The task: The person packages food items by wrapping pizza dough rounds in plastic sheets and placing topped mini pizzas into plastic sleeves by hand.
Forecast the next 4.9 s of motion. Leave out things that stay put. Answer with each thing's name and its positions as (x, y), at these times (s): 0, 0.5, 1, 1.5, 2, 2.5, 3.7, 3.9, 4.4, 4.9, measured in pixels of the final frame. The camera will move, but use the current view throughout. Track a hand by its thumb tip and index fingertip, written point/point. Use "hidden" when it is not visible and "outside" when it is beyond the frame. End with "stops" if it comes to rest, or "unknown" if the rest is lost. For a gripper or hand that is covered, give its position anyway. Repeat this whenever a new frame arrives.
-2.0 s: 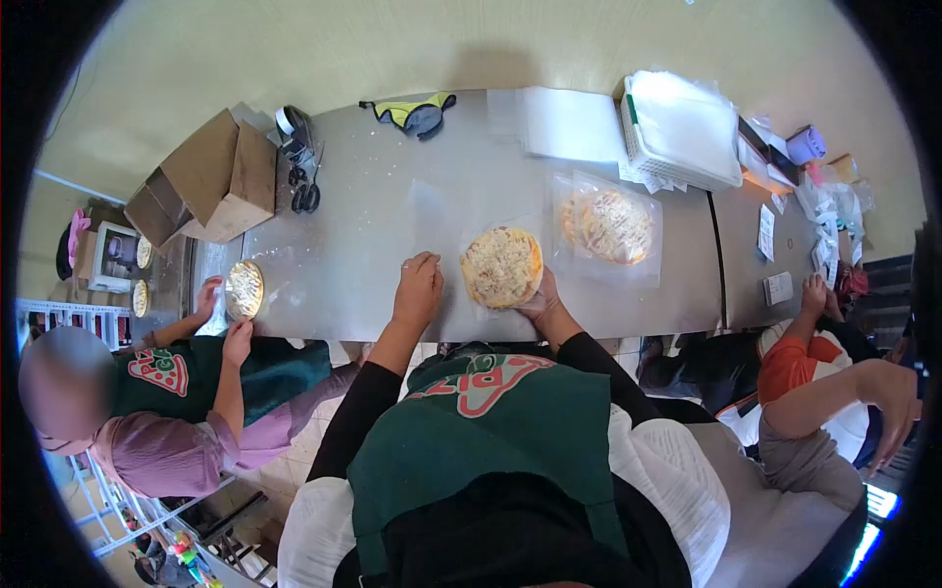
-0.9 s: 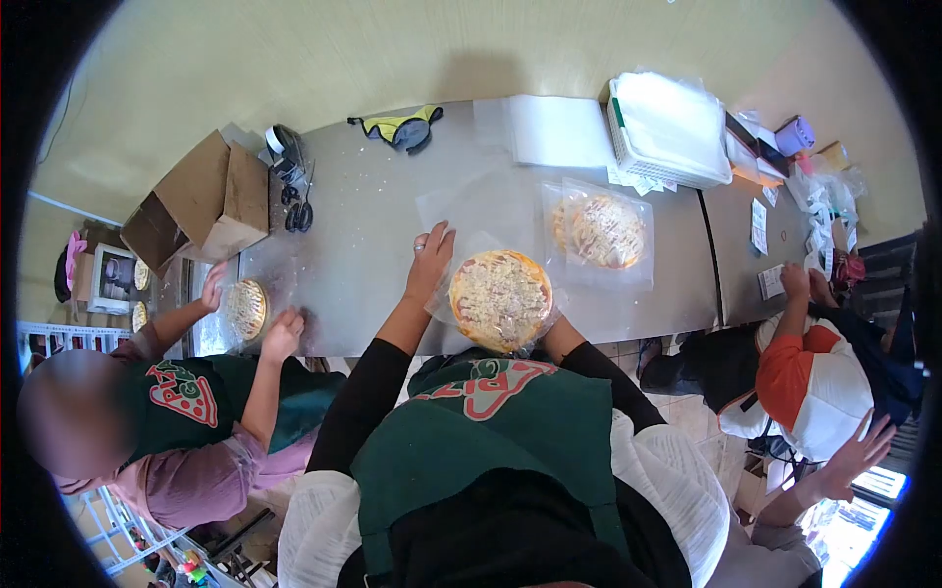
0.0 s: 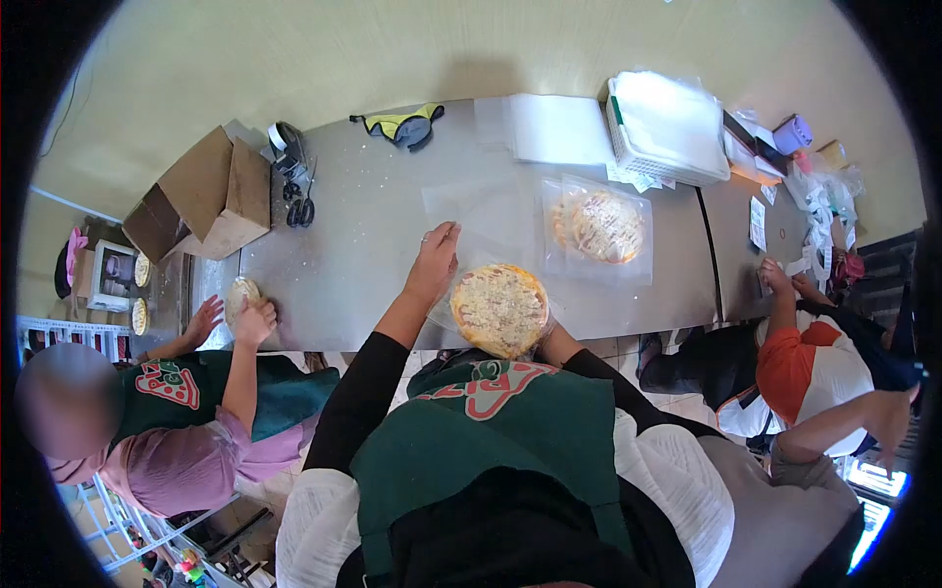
plastic-wrapped mini pizza: (500, 310) (517, 296) (527, 272) (521, 266) (501, 247) (494, 247) (482, 256) (482, 255) (484, 254) (499, 253)
clear plastic sleeve: (478, 228) (488, 229) (493, 241) (500, 251) (498, 248) (494, 250) (484, 262) (484, 262) (486, 256) (504, 253)
left hand: (450, 256)/(457, 228) (463, 275)/(474, 245) (482, 291)/(493, 263) (484, 298)/(495, 269) (486, 310)/(500, 281) (477, 312)/(490, 281) (448, 291)/(436, 289) (464, 296)/(456, 296) (467, 281)/(457, 281) (464, 285)/(461, 280)
right hand: (516, 279)/(490, 274) (544, 269)/(510, 260) (561, 261)/(533, 242) (555, 258)/(530, 237) (521, 252)/(505, 241) (506, 260)/(507, 248) (541, 332)/(540, 322) (538, 311)/(543, 300) (524, 273)/(527, 286) (553, 229)/(548, 239)

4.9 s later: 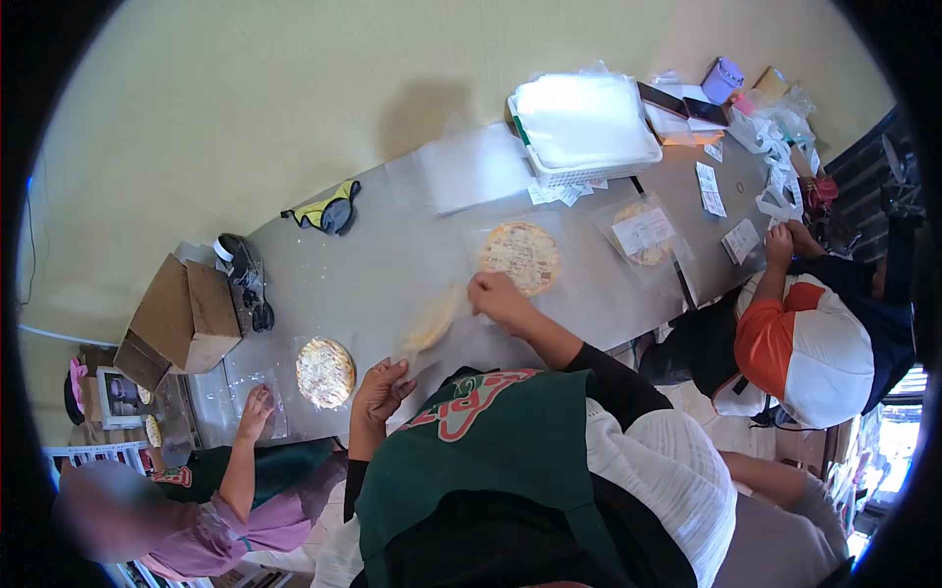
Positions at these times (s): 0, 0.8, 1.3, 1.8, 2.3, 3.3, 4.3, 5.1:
plastic-wrapped mini pizza: (433, 320) (605, 220) stops
clear plastic sleeve: (434, 322) (609, 227) stops
plastic-wrapped mini pizza: (325, 372) (325, 372) (325, 372) (325, 372) (325, 372) (325, 372) (325, 374) (430, 346)
clear plastic sleeve: hidden hidden (470, 161) (475, 162) (448, 271) (375, 321) (302, 361) (411, 316)
left hand: (404, 363)/(402, 357) (483, 229)/(475, 210) (479, 190)/(470, 182) (478, 178)/(471, 179) (390, 247)/(407, 250) (382, 364)/(354, 343) (289, 358)/(287, 355) (393, 345)/(383, 329)
right hand: (470, 289)/(468, 299) (659, 276)/(660, 268) (653, 303)/(656, 292) (643, 293)/(645, 283) (532, 274)/(511, 268) (356, 329)/(366, 305) (338, 366)/(348, 366) (442, 323)/(420, 322)

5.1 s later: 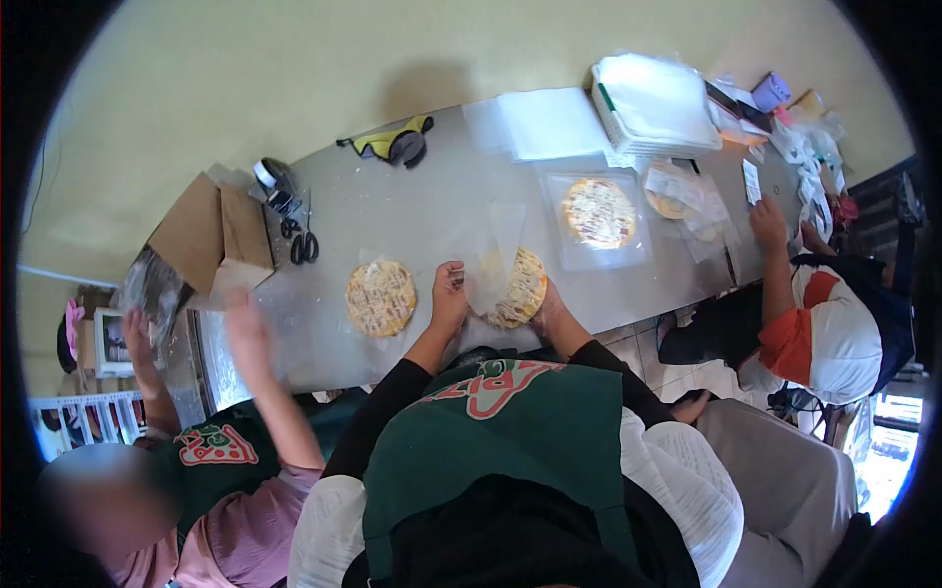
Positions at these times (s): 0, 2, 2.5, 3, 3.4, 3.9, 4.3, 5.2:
plastic-wrapped mini pizza: (509, 287) hidden (522, 270) (516, 261) (508, 252) (593, 203) (607, 210) (601, 213)
clear plastic sleeve: (493, 253) (486, 235) (480, 240) (492, 250) (498, 251) (594, 206) (608, 214) (601, 220)
left hand: (472, 281)/(462, 263) (459, 268)/(465, 234) (485, 289)/(484, 260) (496, 296)/(499, 264) (511, 309)/(520, 278) (582, 291)/(607, 262) (590, 275)/(609, 246) (534, 295)/(535, 285)

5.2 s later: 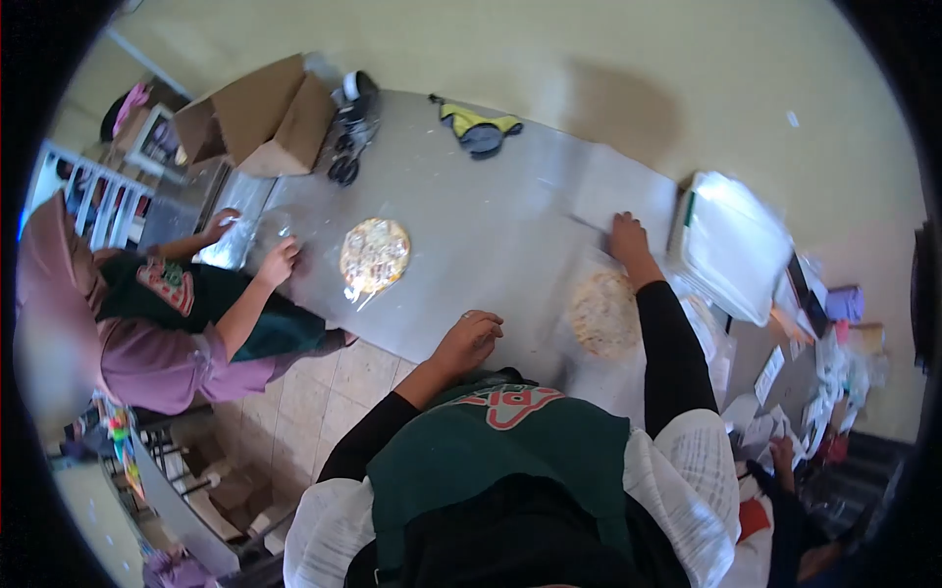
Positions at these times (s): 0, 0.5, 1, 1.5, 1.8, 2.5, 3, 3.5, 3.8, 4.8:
plastic-wrapped mini pizza: (374, 256) (374, 256) (374, 256) (374, 256) (374, 256) (378, 255) (384, 256) (444, 286) (498, 325) (452, 325)
clear plastic sleeve: (621, 194) (618, 196) (468, 307) (389, 233) (355, 219) (312, 179) (328, 202) (382, 155) (454, 206) (479, 248)
left hand: (492, 342)/(497, 336) (454, 328)/(454, 316) (431, 329)/(441, 282) (338, 270)/(348, 255) (289, 217)/(304, 217) (342, 196)/(337, 202) (350, 216)/(353, 228) (386, 206)/(378, 203) (448, 250)/(455, 233) (450, 277)/(463, 256)
right hand: (616, 235)/(619, 221) (604, 215)/(606, 210) (489, 316)/(481, 309) (415, 223)/(409, 213) (398, 193)/(396, 187) (386, 276)/(392, 277) (386, 258)/(396, 256) (457, 297)/(455, 276) (519, 344)/(518, 316) (488, 312)/(465, 299)

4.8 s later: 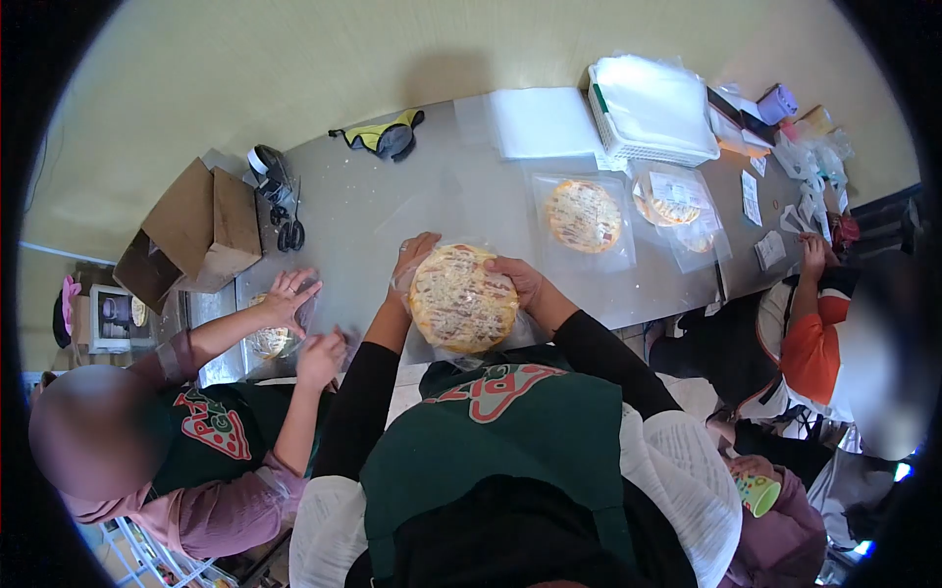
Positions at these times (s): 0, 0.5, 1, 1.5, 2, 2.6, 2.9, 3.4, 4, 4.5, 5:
plastic-wrapped mini pizza: (462, 298) (448, 312) (462, 312) (468, 314) (464, 320) (468, 324) (480, 320) (489, 317) (489, 308) stops
clear plastic sleeve: (446, 223) (449, 226) (461, 225) (468, 221) (465, 232) (468, 231) (470, 228) (476, 223) (476, 217) stops
left hand: (436, 260)/(436, 236) (425, 261)/(425, 244) (428, 265)/(428, 247) (432, 280)/(431, 254) (437, 276)/(437, 248) (449, 273)/(448, 233) (450, 272)/(461, 240) (448, 275)/(471, 246) (481, 267)/(454, 226) (477, 270)/(457, 224) (474, 268)/(452, 225)
right hand: (487, 263)/(460, 267) (467, 274)/(441, 282) (485, 263)/(454, 276) (491, 264)/(460, 279) (485, 269)/(453, 284) (486, 269)/(456, 288) (495, 276)/(469, 291) (511, 278)/(483, 285) (501, 285)/(488, 284) (521, 271)/(520, 261) (518, 269)/(506, 267)

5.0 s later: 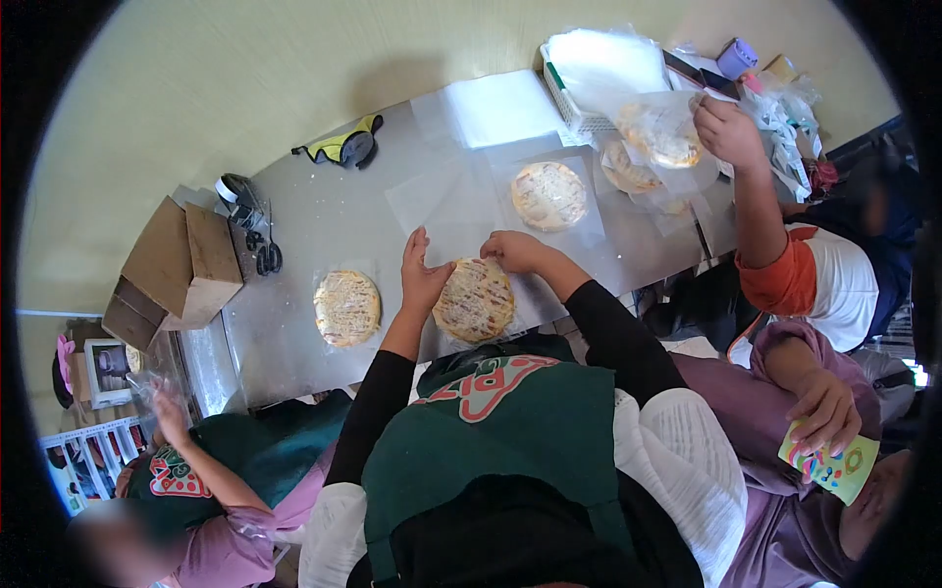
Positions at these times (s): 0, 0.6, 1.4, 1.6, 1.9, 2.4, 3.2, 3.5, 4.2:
plastic-wrapped mini pizza: (473, 300) (473, 300) (465, 299) (461, 303) (464, 293) (486, 286) (505, 283) (495, 290) (492, 273)
clear plastic sleeve: (442, 216) (438, 217) (421, 221) (419, 219) (416, 219) (427, 224) (449, 221) stops
left hand: (452, 265)/(425, 226) (442, 267)/(418, 231) (445, 285)/(397, 265) (436, 286)/(390, 268) (435, 283)/(396, 270) (451, 278)/(405, 260) (464, 271)/(425, 243) (439, 259)/(430, 238) (427, 277)/(440, 244)
right hand: (496, 259)/(484, 259) (497, 246)/(491, 244) (482, 281)/(498, 271) (483, 272)/(488, 275) (486, 274)/(476, 268) (508, 268)/(480, 271) (535, 254)/(500, 253) (524, 259)/(494, 260) (526, 247)/(491, 241)

